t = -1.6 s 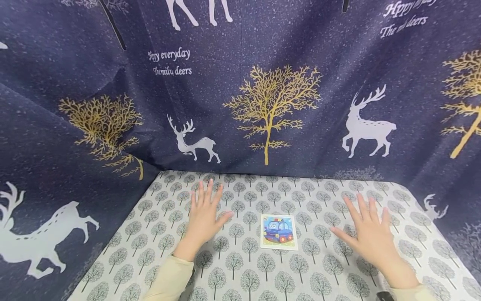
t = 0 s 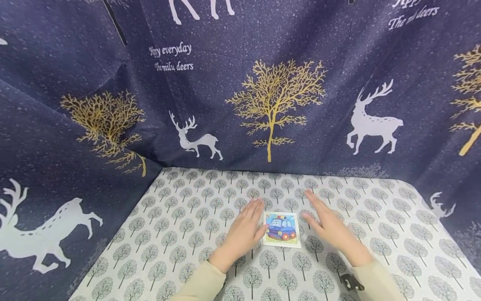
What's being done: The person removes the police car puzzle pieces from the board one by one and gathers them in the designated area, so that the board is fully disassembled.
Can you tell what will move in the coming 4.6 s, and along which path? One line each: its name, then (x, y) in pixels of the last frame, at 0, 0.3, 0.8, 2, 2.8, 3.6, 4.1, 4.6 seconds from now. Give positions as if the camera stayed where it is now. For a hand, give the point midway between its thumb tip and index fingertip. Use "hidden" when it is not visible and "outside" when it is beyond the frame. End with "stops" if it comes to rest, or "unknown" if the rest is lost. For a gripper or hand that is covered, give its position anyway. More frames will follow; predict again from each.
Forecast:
left hand: (265, 214) (274, 225) (282, 239) (285, 250) (284, 248) unknown
right hand: (304, 202) (298, 201) (290, 199) (275, 208) (270, 216) (270, 219) (270, 216) (271, 209)

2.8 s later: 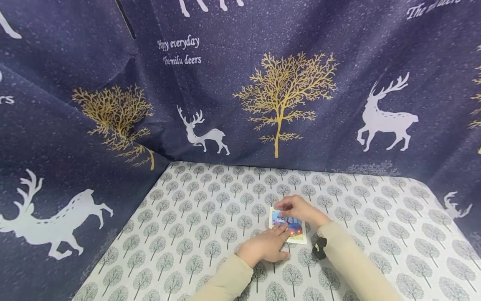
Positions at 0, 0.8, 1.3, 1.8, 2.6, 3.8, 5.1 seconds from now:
light blue sky corner puzzle piece: (277, 215) (277, 214) (277, 213) (277, 209) (307, 201) (316, 211) hidden
right hand: (277, 212) (277, 215) (276, 212) (278, 206) (308, 197) (317, 211) (287, 214)

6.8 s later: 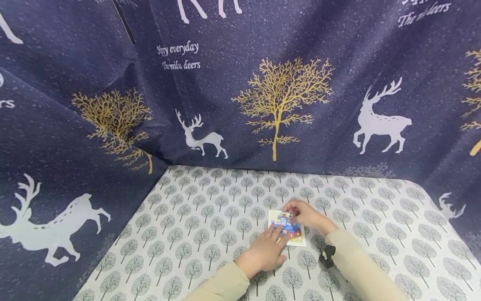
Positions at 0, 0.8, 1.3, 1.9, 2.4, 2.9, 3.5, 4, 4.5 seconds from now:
puzzle piece with red and yellow siren: (287, 216) (289, 212) (310, 205) (328, 211) (329, 212) (328, 213) (329, 213) hidden hidden
right hand: (285, 218) (291, 211) (312, 202) (329, 211) (331, 213) (332, 214) (327, 210) (306, 210) (293, 217)

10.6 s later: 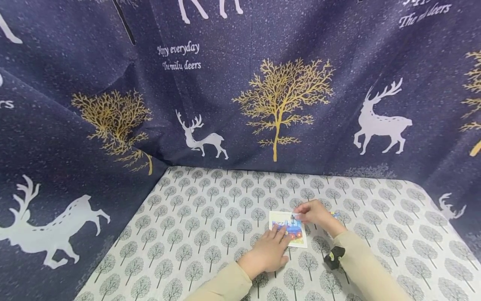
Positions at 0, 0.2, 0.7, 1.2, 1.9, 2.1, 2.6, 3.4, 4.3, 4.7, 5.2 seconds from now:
blue corner puzzle piece with car roof: (296, 217) (296, 217) (296, 217) (314, 202) (347, 213) stops
right hand: (295, 218) (295, 218) (295, 216) (313, 197) (350, 212) (350, 213) (351, 215) (350, 214) (285, 218) (280, 224) (279, 227)

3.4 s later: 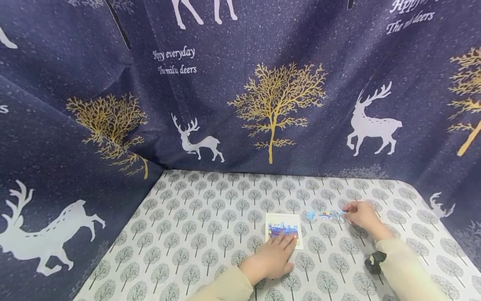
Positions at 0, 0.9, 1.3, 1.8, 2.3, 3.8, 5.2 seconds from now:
blue-purple puzzle piece with car front: (274, 229) (274, 229) (274, 229) (274, 229) (275, 229) (314, 218) (314, 224)
right hand: (345, 214) (281, 219) (276, 225) (276, 228) (277, 227) (318, 217) (317, 229)

